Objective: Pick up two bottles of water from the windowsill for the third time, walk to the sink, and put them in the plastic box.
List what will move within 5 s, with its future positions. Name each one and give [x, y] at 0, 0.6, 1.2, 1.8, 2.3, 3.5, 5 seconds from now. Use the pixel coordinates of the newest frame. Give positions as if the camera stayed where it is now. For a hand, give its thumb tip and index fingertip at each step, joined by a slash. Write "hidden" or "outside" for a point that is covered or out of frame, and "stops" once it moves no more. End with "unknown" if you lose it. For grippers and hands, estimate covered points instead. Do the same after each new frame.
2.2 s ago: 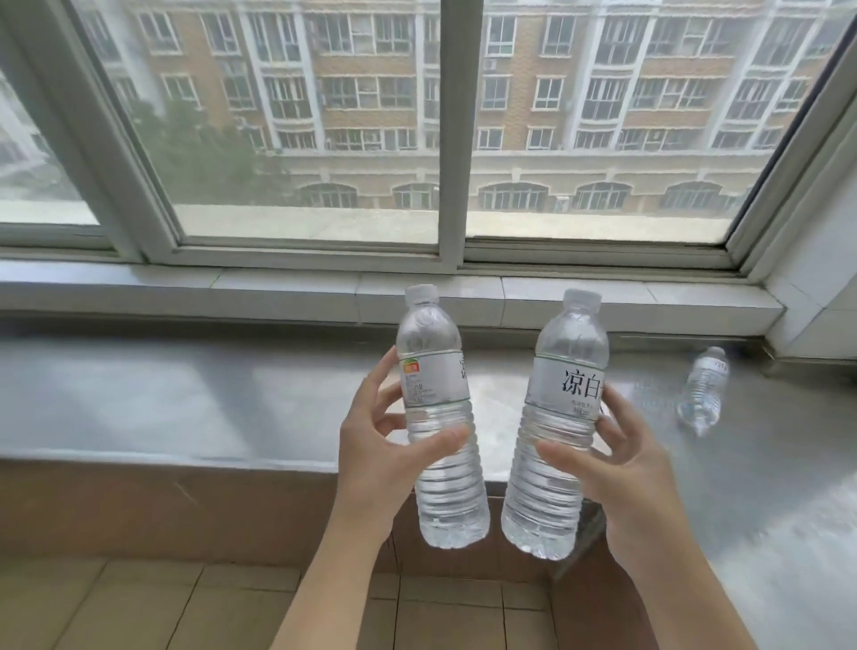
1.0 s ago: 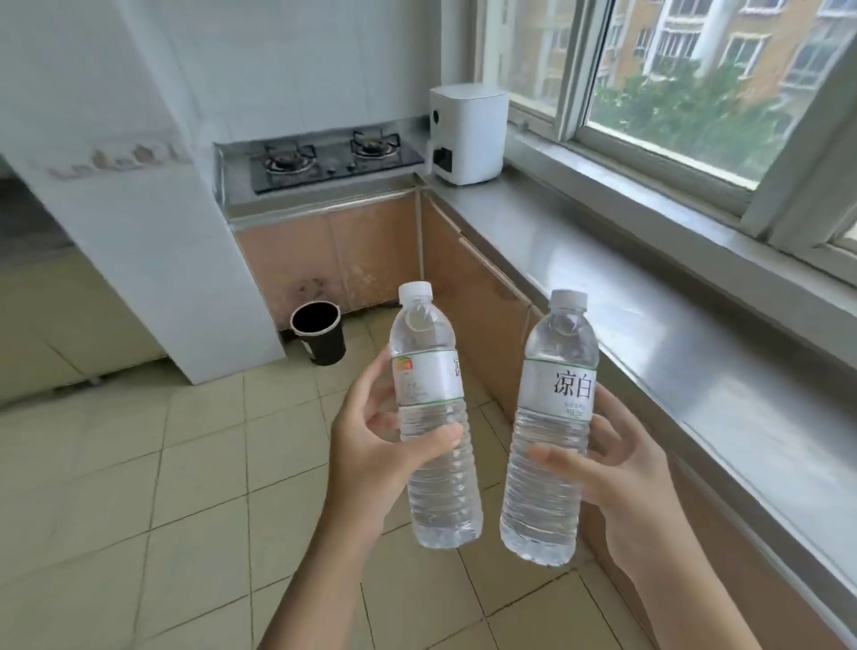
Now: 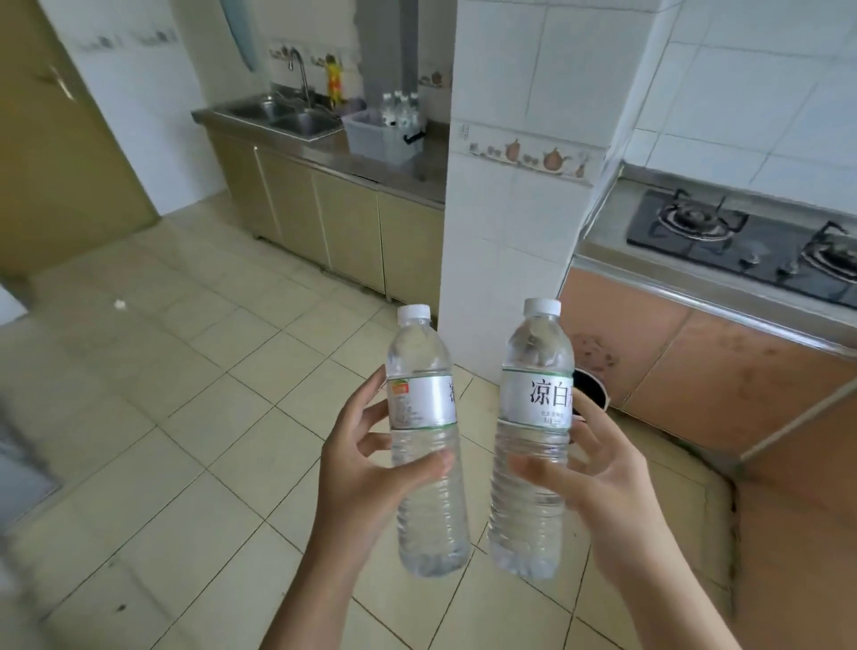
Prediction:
clear water bottle with white cap: [424, 442] [319, 236] [291, 168] [299, 123] [320, 97] [374, 93] [373, 113]
clear water bottle with white cap: [533, 440] [394, 250] [337, 168] [336, 127] [352, 110] [386, 97] [382, 108]
left hand: [453, 468]/[399, 370] [334, 243]/[298, 186] [302, 168]/[274, 132] [306, 120]/[286, 97] [324, 94]/[314, 75] [376, 95]/[373, 78] [372, 85]/[377, 80]
right hand: [518, 472]/[548, 381] [367, 252]/[401, 214] [323, 170]/[334, 141] [322, 120]/[336, 107] [337, 104]/[353, 91] [376, 90]/[390, 78] [385, 91]/[389, 83]

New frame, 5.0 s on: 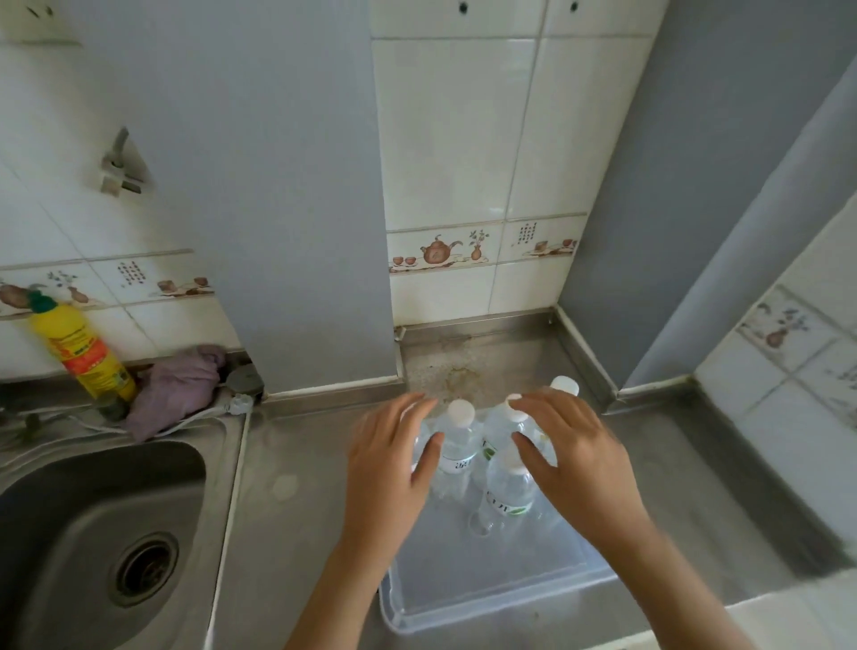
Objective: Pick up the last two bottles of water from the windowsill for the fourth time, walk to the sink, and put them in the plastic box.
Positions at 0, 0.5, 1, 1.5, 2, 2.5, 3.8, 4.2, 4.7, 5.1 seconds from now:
left hand: [438, 434]/[433, 401] [574, 501]/[567, 440] outside unknown
right hand: [521, 445]/[519, 412] [655, 545]/[662, 487] outside unknown

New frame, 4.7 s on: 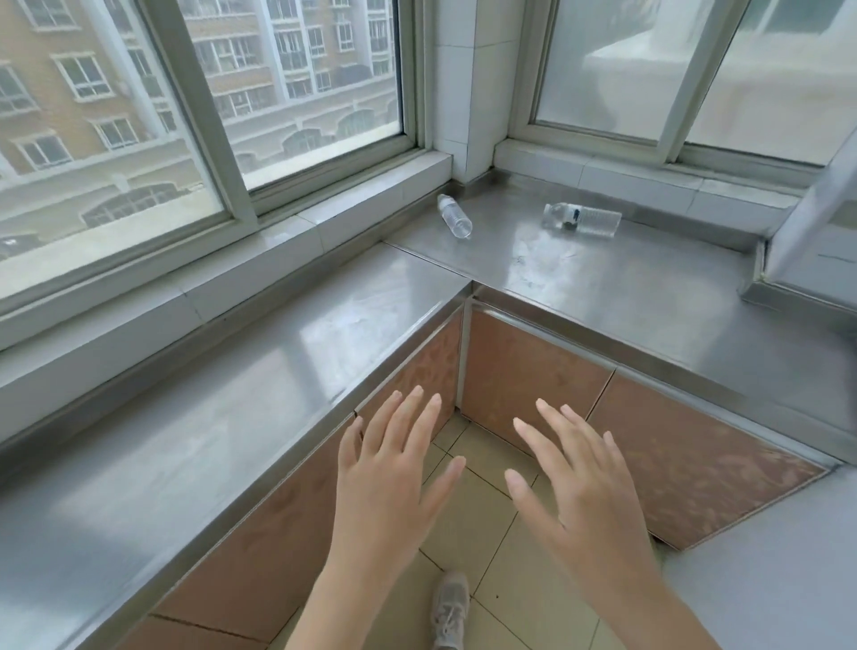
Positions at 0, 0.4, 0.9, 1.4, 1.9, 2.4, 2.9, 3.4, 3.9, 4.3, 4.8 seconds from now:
clear water bottle with white cap: [455, 217] [455, 217] [455, 217] [455, 217] [457, 216] [509, 204] [519, 201] [507, 182] [481, 193] [448, 235] [382, 483]
clear water bottle with black-marked label: [584, 218] [584, 218] [584, 218] [584, 218] [584, 218] [584, 218] [578, 223] [562, 185] [540, 184] [492, 213] [417, 372]
left hand: [457, 456]/[434, 402] [485, 295]/[470, 270] [502, 232]/[488, 221] [489, 212]/[473, 198] [470, 208]/[450, 204] [520, 193]/[502, 194] [532, 191]/[513, 188] [519, 172]/[498, 167] [508, 177]/[460, 176] [488, 208]/[415, 214] [453, 430]/[311, 503]
right hand: [515, 472]/[515, 428] [539, 304]/[540, 287] [550, 231]/[549, 230] [542, 201]/[541, 207] [535, 200]/[536, 212] [575, 224]/[580, 204] [571, 223]/[571, 211] [553, 181]/[559, 176] [537, 181]/[533, 171] [489, 218]/[474, 191] [426, 394]/[363, 347]

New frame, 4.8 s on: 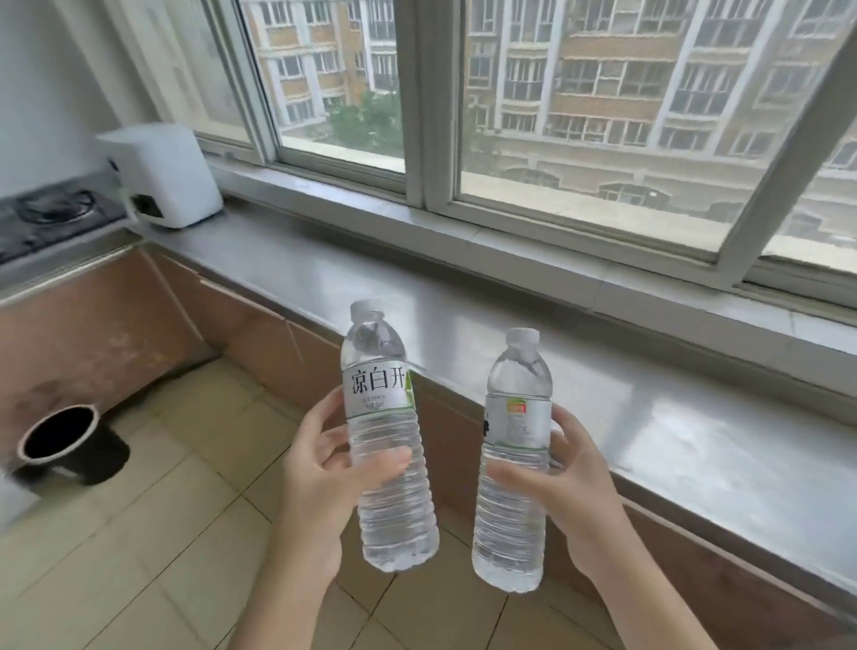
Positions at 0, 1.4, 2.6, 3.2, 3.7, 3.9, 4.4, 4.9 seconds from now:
clear water bottle with white cap: [386, 440] outside outside outside outside outside outside outside
clear water bottle with black-marked label: [514, 461] outside outside outside outside outside outside outside
left hand: [407, 474]/[356, 386] outside outside unknown
right hand: [487, 473]/[523, 399] outside outside outside outside outside outside outside

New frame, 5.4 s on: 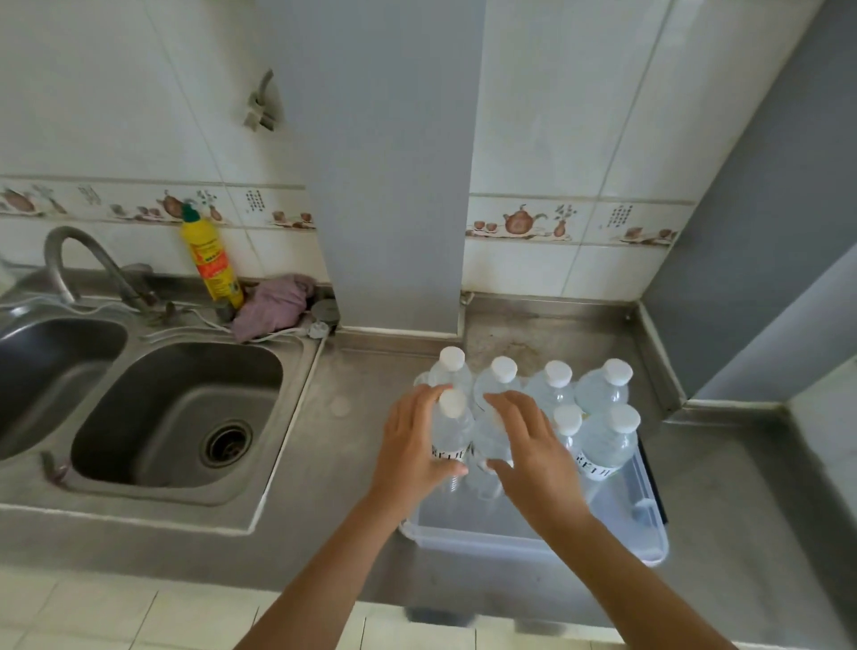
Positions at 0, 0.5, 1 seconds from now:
clear water bottle with white cap: [449, 440] [500, 455] [500, 455]
clear water bottle with black-marked label: [490, 449] [545, 461] [545, 461]
left hand: [470, 471]/[443, 387] [506, 478]/[516, 411] [504, 482]/[515, 403]
right hand: [485, 474]/[487, 399] [545, 493]/[562, 414] [539, 474]/[568, 408]

